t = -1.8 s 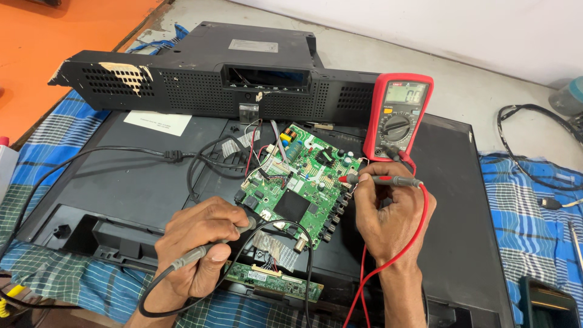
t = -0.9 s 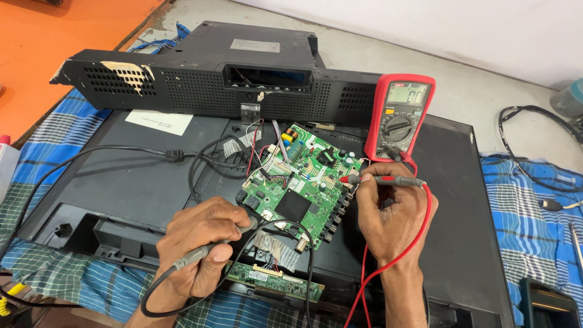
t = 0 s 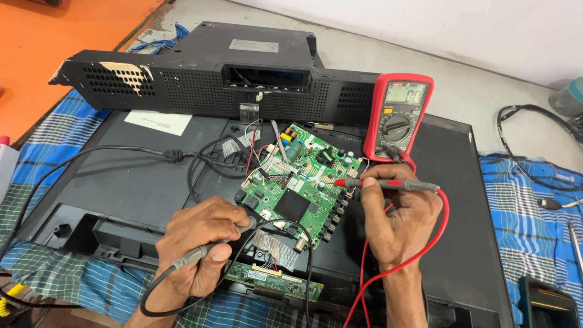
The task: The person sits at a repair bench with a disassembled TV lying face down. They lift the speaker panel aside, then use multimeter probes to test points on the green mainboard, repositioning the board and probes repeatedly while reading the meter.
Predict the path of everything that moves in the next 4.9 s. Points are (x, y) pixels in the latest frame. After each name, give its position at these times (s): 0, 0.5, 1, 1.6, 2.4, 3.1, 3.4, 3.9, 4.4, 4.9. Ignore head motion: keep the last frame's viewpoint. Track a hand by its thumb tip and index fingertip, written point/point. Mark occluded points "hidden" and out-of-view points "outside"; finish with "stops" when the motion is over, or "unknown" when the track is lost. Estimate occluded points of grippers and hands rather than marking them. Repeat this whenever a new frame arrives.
red multimeter probe with grey grip: (386, 184) (372, 185) (367, 185) (365, 186) (363, 185) (363, 186) (364, 186) (364, 186) (364, 187) (380, 184)
right hand: (372, 180)/(368, 179) (357, 182)/(354, 180) (352, 183)/(350, 183) (351, 182)/(349, 183) (350, 182)/(346, 181) (350, 183)/(348, 183) (351, 182)/(349, 182) (350, 182)/(348, 182) (351, 182)/(349, 182) (366, 178)/(362, 176)

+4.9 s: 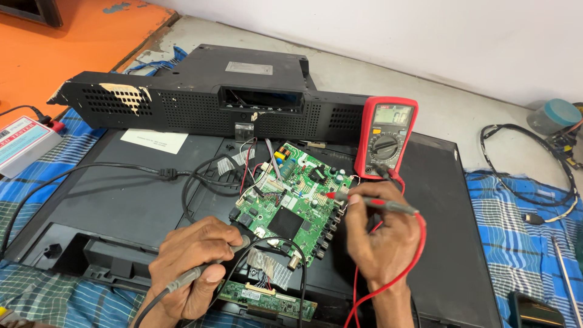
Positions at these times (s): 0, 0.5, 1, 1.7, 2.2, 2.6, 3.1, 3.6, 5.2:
left hand: (223, 265)/(225, 251) (223, 265)/(227, 253) (224, 267)/(227, 251) (224, 265)/(226, 252) (225, 266)/(227, 252) (224, 265)/(228, 252) (224, 266)/(227, 252) (224, 266)/(228, 253) outside
right hand: (357, 196)/(354, 194) (356, 193)/(353, 192) (353, 193)/(352, 192) (353, 192)/(353, 191) (354, 195)/(352, 192) (354, 195)/(351, 192) (353, 195)/(351, 191) (352, 194)/(351, 191) (367, 197)/(365, 198)

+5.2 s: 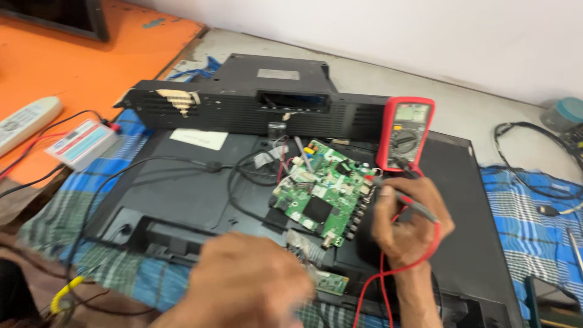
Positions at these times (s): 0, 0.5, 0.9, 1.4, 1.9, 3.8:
red multimeter probe with grey grip: (401, 196) (438, 201) (455, 205) outside (208, 288) outside
black multimeter probe with grey grip: hidden hidden hidden hidden (249, 264) outside
right hand: (391, 185)/(389, 186) (430, 195)/(426, 192) (450, 194)/(446, 192) outside outside unknown

